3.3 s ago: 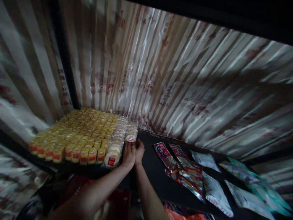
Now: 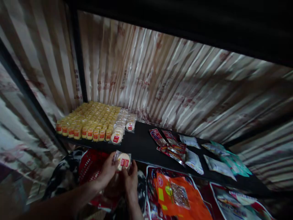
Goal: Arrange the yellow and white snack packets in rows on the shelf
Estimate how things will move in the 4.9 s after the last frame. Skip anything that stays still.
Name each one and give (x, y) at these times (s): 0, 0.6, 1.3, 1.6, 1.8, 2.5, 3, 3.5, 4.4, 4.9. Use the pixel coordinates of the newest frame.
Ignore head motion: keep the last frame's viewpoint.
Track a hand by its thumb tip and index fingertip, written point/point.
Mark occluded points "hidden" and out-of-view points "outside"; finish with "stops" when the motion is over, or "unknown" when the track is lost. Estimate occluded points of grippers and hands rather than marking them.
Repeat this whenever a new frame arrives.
white round snack packet with red label: (123, 161) (134, 147) (131, 129) stops
left hand: (118, 161)/(119, 154) (128, 150)/(134, 144) (133, 137)/(132, 133) (133, 134)/(132, 131) (133, 133)/(133, 130) (133, 132)/(132, 129) (134, 135)/(134, 131) stops
right hand: (125, 164)/(131, 158) (135, 148)/(135, 146) (133, 130)/(134, 129) (133, 130)/(134, 129) (133, 129)/(134, 129) (134, 128)/(134, 128) (137, 115)/(137, 115) (133, 114)/(133, 114) (134, 112)/(134, 112) (136, 112)/(136, 112)

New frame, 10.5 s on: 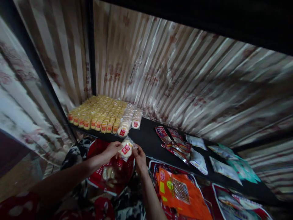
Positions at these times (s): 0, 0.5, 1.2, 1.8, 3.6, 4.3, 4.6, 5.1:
white round snack packet with red label: (126, 149) (139, 141) (137, 126) stops
white round snack packet with red label: hidden hidden hidden hidden hidden (127, 148) (131, 148) (138, 145)
left hand: (126, 146)/(124, 148) (135, 139)/(136, 140) (138, 134)/(137, 130) (137, 132)/(137, 128) (117, 160)/(117, 160) (121, 150)/(124, 148) (127, 155)/(133, 154) (131, 148)/(137, 148)
right hand: (133, 147)/(132, 145) (141, 143)/(142, 141) (140, 128)/(140, 127) (139, 127)/(139, 126) (118, 167)/(117, 168) (135, 150)/(132, 150) (140, 148)/(138, 148) (143, 144)/(142, 143)

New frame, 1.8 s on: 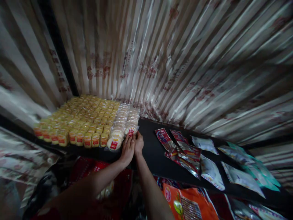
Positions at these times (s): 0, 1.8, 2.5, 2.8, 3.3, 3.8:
white round snack packet with red label: hidden hidden (118, 172) (125, 174) (136, 164) (134, 140)
left hand: (132, 141)/(132, 135) (109, 182)/(109, 181) (108, 179)/(113, 176) (116, 191)/(125, 186) (124, 174)/(132, 171) (129, 162)/(135, 149)
right hand: (135, 134)/(136, 132) (110, 191)/(110, 190) (129, 176)/(125, 172) (137, 176)/(133, 172) (140, 167)/(139, 162) (137, 140)/(138, 139)

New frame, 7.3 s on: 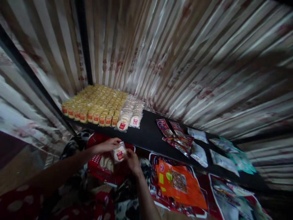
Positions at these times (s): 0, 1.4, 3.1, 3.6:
white round snack packet with red label: (120, 153) (135, 125) stops
left hand: (121, 146)/(122, 143) (133, 137)/(137, 128) unknown
right hand: (122, 154)/(122, 152) (138, 126)/(139, 125) (112, 153)/(111, 156) (110, 158)/(112, 156)

